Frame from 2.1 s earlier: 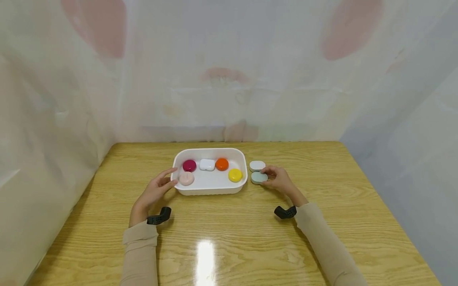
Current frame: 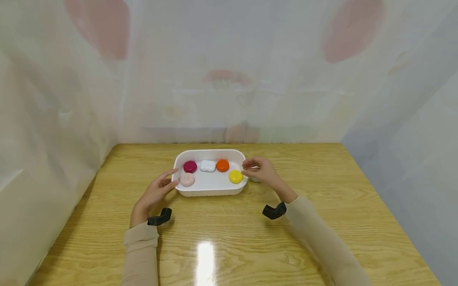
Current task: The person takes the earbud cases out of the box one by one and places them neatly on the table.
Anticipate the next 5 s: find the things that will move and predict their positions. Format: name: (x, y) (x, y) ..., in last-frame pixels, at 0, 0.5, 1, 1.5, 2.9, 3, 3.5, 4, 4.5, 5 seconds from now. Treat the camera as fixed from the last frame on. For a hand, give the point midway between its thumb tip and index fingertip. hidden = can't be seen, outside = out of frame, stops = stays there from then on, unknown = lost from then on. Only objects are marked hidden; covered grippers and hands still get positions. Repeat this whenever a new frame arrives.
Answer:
white rectangular earbud case: (208, 166) (208, 166) (208, 166) (208, 166) (207, 168) (207, 168) (206, 167) (221, 168) (232, 169) (247, 174)
right hand: (242, 169) (222, 170) (209, 168) (208, 166) (208, 169) (208, 170) (208, 169) (221, 170) (235, 170) (250, 176)

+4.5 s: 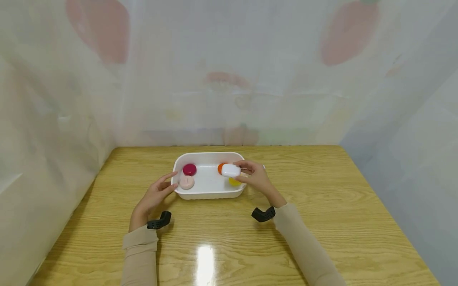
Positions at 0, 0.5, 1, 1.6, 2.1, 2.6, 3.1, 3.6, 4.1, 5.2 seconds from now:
white rectangular earbud case: (231, 171) (246, 176) (260, 188) stops
right hand: (234, 172) (249, 178) (263, 190) (262, 194) (261, 195) (264, 194) (264, 185) (240, 183) (212, 187) (185, 180)

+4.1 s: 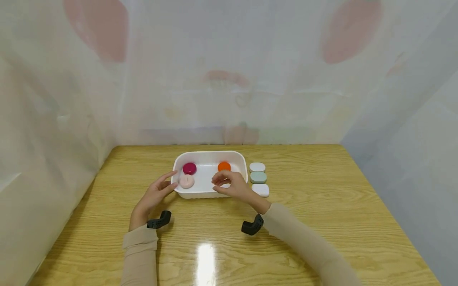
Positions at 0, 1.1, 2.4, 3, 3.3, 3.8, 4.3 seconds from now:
pale pink round earbud case: (187, 181) (187, 181) (185, 184) (190, 175) (206, 174) (240, 168) (257, 165)
right hand: (212, 186) (185, 179) (182, 185) (187, 177) (204, 175) (239, 169) (258, 166)

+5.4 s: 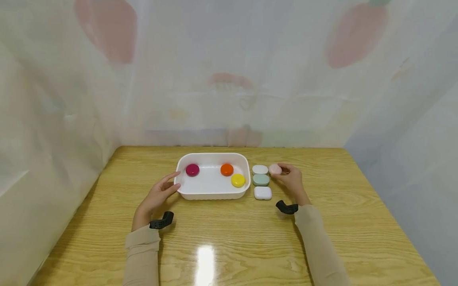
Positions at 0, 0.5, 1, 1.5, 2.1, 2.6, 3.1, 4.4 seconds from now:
right hand: (275, 170) (275, 171) (275, 171) (272, 164) (239, 168) (211, 173) (196, 173) (189, 173)

